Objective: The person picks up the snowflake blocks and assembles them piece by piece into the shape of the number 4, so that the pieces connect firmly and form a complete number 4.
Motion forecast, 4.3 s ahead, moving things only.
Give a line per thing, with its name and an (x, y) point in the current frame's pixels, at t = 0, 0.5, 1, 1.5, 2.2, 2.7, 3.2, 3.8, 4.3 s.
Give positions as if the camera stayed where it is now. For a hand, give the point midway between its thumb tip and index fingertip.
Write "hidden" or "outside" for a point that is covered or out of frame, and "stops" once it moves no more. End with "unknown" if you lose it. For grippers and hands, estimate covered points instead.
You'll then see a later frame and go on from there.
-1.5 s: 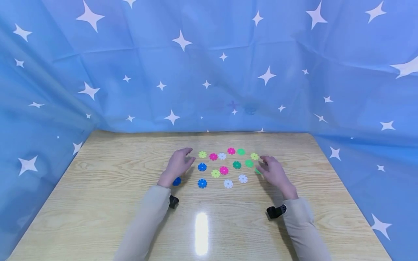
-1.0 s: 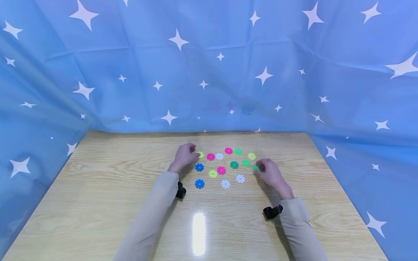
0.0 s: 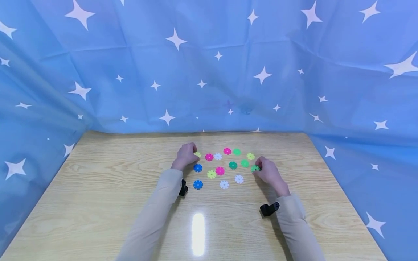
yellow snowflake block: (197, 154) (196, 155) (200, 158) (207, 164) (206, 164) (205, 164) (205, 164) (194, 160) (191, 159)
light green snowflake block: (255, 169) (252, 166) (236, 166) (219, 165) (215, 164) (213, 165) (212, 166) (202, 160) (199, 159)
left hand: (202, 156) (200, 154) (204, 159) (211, 165) (211, 164) (210, 165) (209, 166) (199, 162) (195, 162)
right hand: (260, 169) (259, 165) (243, 164) (226, 163) (223, 163) (220, 164) (220, 162) (250, 152) (257, 154)

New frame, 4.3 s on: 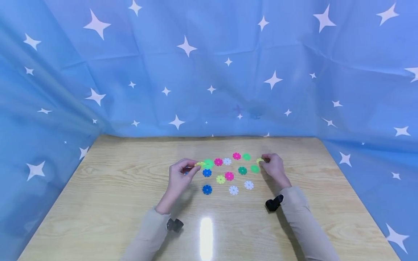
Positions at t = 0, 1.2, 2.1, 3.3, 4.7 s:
yellow snowflake block: (201, 164) (201, 163) (205, 165) (202, 168) (193, 160)
yellow snowflake block: (260, 160) (255, 162) (226, 164) (218, 168) (210, 161)
left hand: (205, 166) (205, 166) (209, 167) (206, 170) (214, 163)
right hand: (267, 159) (262, 160) (234, 163) (227, 168) (219, 160)

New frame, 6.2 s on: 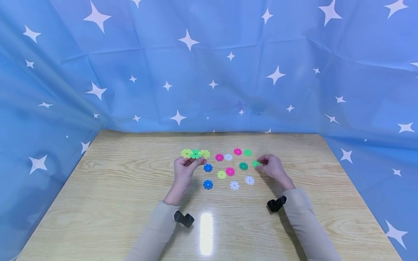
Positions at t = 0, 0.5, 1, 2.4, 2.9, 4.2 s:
yellow snowflake block: (186, 154) (187, 153) (188, 155) (194, 161) (195, 157) (187, 152)
light green snowflake block: (195, 154) (196, 154) (197, 155) (203, 160) (203, 155) (197, 151)
yellow snowflake block: (204, 154) (205, 154) (205, 154) (212, 158) (212, 153) (205, 149)
light green snowflake block: (257, 164) (255, 166) (244, 161) (220, 157) (220, 151) (214, 148)
left hand: (207, 157) (207, 157) (208, 157) (216, 160) (217, 155) (211, 151)
right hand: (262, 165) (263, 164) (252, 159) (230, 153) (228, 147) (233, 146)

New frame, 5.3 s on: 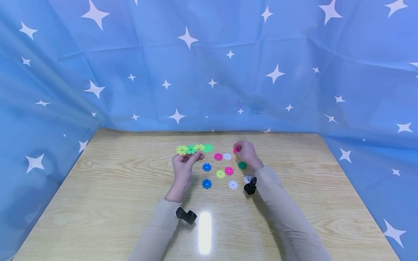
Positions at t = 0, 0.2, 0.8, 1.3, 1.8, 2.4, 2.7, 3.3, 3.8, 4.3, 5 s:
yellow snowflake block: (182, 150) (182, 150) (182, 151) (185, 152) (188, 153) (188, 153) (186, 152) (180, 152) (173, 151) stops
light green snowflake block: (191, 149) (191, 150) (191, 151) (194, 152) (197, 153) (197, 153) (195, 152) (188, 152) (182, 152) stops
yellow snowflake block: (199, 148) (199, 148) (199, 149) (202, 150) (205, 151) (205, 152) (203, 151) (197, 152) (190, 151) stops
light green snowflake block: (208, 148) (208, 148) (208, 149) (211, 150) (214, 152) (213, 155) (212, 153) (206, 153) (199, 152) stops
pink snowflake block: (236, 150) (236, 150) (237, 152) (229, 153) (224, 154) (222, 154) (220, 153) (215, 152) (208, 151) stops
left hand: (205, 151) (205, 151) (204, 152) (207, 154) (211, 155) (211, 156) (212, 156) (218, 156) (211, 156) stops
right hand: (241, 150) (241, 150) (242, 150) (238, 154) (233, 154) (231, 154) (229, 152) (224, 151) (248, 148) (255, 151) (254, 154)

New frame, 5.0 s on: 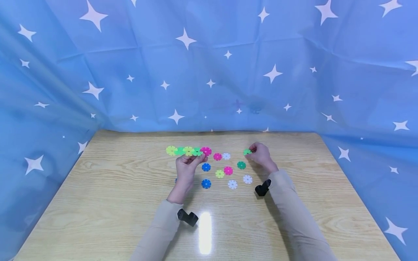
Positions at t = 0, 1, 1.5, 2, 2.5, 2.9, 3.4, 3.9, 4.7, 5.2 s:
light green snowflake block: (248, 152) (237, 153) (225, 154) (219, 154) (218, 154) (216, 150) (215, 148) (216, 148) (215, 148) (215, 151)
right hand: (253, 153) (244, 152) (233, 153) (227, 154) (226, 153) (224, 148) (221, 147) (223, 147) (222, 147) (221, 150)

